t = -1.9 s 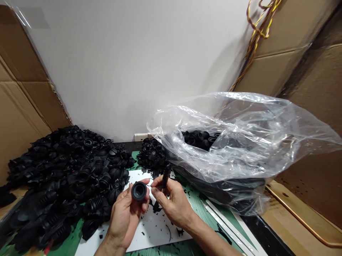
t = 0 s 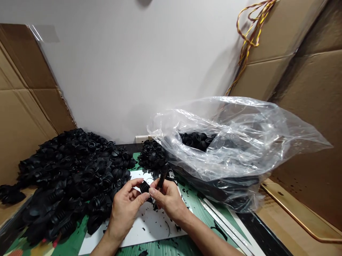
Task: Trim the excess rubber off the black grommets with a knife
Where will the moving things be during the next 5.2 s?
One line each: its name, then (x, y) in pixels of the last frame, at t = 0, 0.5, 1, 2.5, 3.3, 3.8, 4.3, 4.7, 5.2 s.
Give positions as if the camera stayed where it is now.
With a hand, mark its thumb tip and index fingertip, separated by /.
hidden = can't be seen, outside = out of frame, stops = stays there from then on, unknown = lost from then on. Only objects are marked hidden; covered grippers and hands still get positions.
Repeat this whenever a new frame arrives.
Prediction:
black craft knife: (162, 177) (162, 177) (161, 178) (171, 179) (180, 171) (161, 176) (167, 174) (166, 176) (161, 179)
black ribbed rubber grommet: (145, 188) (144, 187) (143, 188) (144, 192) (146, 192) (144, 191) (147, 196) (145, 192) (147, 191)
left hand: (148, 192)/(143, 182) (145, 192)/(142, 182) (144, 192)/(143, 182) (145, 192)/(146, 191) (146, 193)/(145, 190) (144, 193)/(145, 188) (146, 197)/(148, 194) (145, 195)/(144, 189) (145, 194)/(142, 186)
right hand: (147, 188)/(151, 191) (148, 186)/(153, 190) (147, 186)/(151, 192) (156, 184)/(154, 184) (166, 172)/(165, 174) (156, 181)/(152, 182) (169, 179)/(165, 180) (155, 180)/(156, 187) (155, 191)/(157, 193)

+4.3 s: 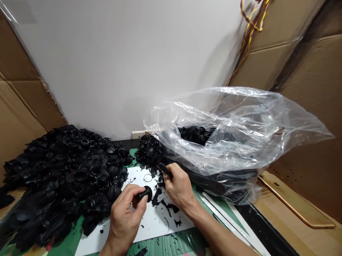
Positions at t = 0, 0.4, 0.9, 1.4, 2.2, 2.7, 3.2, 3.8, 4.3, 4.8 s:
black craft knife: (166, 170) (164, 173) (160, 176) (160, 174) (158, 174) (161, 170) (156, 176) (190, 147) (175, 157) (173, 154)
black ribbed rubber grommet: (145, 193) (143, 190) (145, 189) (145, 187) (144, 191) (139, 188) (142, 190) (171, 146) hidden hidden
left hand: (144, 195)/(146, 192) (143, 192)/(142, 186) (143, 191)/(140, 183) (144, 191)/(141, 182) (142, 185)/(145, 191) (138, 184)/(145, 189) (147, 194)/(143, 182) (138, 187)/(134, 179) (119, 185)/(122, 182) (128, 174)/(126, 169)
right hand: (167, 176)/(164, 176) (153, 177)/(154, 184) (153, 188)/(155, 190) (149, 186)/(154, 188) (146, 183)/(154, 189) (149, 179)/(154, 184) (144, 185)/(152, 191) (174, 141)/(181, 151) (160, 165)/(161, 166) unknown

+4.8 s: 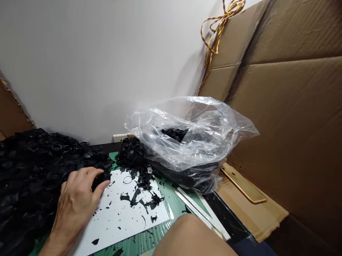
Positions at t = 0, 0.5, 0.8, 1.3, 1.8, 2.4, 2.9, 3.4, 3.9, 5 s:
black craft knife: (147, 156) (145, 154) (144, 153) (151, 171) (143, 179) (138, 189) (150, 169) (142, 179) (146, 165) (126, 186)
black ribbed rubber grommet: (99, 181) (101, 183) (122, 193) (116, 189) (116, 190) (116, 191) (112, 188) (115, 189) (115, 189) (115, 198)
left hand: (105, 180)/(104, 175) (102, 177)/(101, 182) (120, 190)/(123, 183) (114, 185)/(118, 180) (116, 187)/(119, 183) (117, 188)/(118, 183) (110, 185)/(113, 180) (116, 187)/(116, 180) (112, 185)/(114, 179) (118, 191)/(115, 201)

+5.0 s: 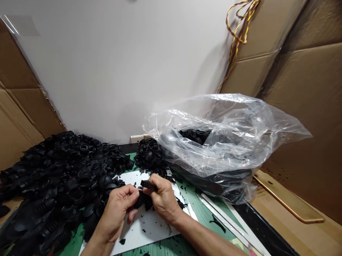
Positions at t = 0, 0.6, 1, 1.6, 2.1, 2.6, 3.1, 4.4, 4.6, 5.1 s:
black craft knife: (149, 186) (152, 180) (155, 183) (149, 189) (152, 188) (170, 178) (156, 183) (180, 163) (184, 162) (174, 166)
black ribbed rubber grommet: (140, 198) (130, 193) (132, 189) (134, 187) (139, 189) (128, 187) (131, 188) (154, 204) (149, 192) (142, 191)
left hand: (143, 191)/(140, 201) (131, 183)/(135, 183) (132, 183)/(135, 182) (129, 180)/(136, 186) (141, 185)/(144, 185) (126, 180)/(133, 177) (128, 181)/(134, 193) (157, 206)/(158, 196) (152, 198)/(147, 185) (145, 193)/(141, 187)
right hand: (148, 188)/(153, 193) (150, 182)/(149, 186) (150, 183)/(146, 185) (142, 191)/(139, 192) (140, 190)/(145, 196) (154, 185)/(159, 190) (146, 191)/(145, 189) (171, 162)/(171, 169) (176, 157)/(174, 165) (163, 166)/(162, 171)

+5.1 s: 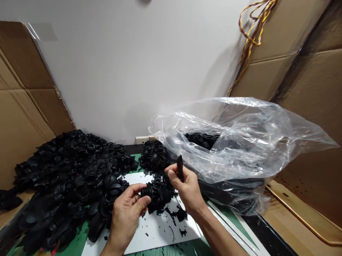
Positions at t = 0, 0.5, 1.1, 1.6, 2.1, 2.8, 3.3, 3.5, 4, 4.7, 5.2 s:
black craft knife: (180, 169) (187, 167) (177, 177) (176, 184) (186, 170) (173, 184) (188, 168) (185, 169) (161, 184) (163, 181) (164, 180)
left hand: (150, 195)/(145, 188) (149, 192)/(145, 187) (151, 194)/(146, 187) (152, 196)/(149, 189) (151, 197)/(148, 193) (151, 197)/(151, 196) (152, 198)/(147, 193) (151, 197)/(146, 191) (148, 193)/(143, 185) (145, 191)/(142, 186) (149, 196)/(146, 186)
right hand: (169, 169)/(168, 173) (177, 166)/(169, 177) (161, 180)/(159, 180) (159, 185)/(157, 190) (170, 173)/(169, 176) (156, 192)/(155, 193) (172, 168)/(172, 173) (170, 171)/(170, 177) (148, 192)/(152, 197) (149, 190)/(154, 195) (152, 185)/(157, 193)

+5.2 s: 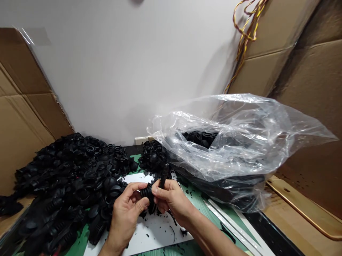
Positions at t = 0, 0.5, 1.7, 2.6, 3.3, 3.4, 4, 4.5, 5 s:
black craft knife: (162, 181) (162, 180) (161, 189) (159, 185) stops
left hand: (148, 197)/(145, 187) (145, 194)/(139, 187) (143, 195)/(137, 191) (145, 195)/(141, 195) (144, 199)/(144, 202) (144, 198)/(144, 201) (143, 197)/(137, 196) (144, 197)/(145, 197) (142, 199)/(139, 204)
right hand: (151, 187)/(156, 194) (149, 188)/(155, 195) (149, 194)/(143, 191) (148, 193)/(146, 195) (147, 189)/(151, 196) (147, 189)/(151, 197) (148, 188)/(152, 197) (150, 188)/(152, 200) (147, 190)/(150, 198)

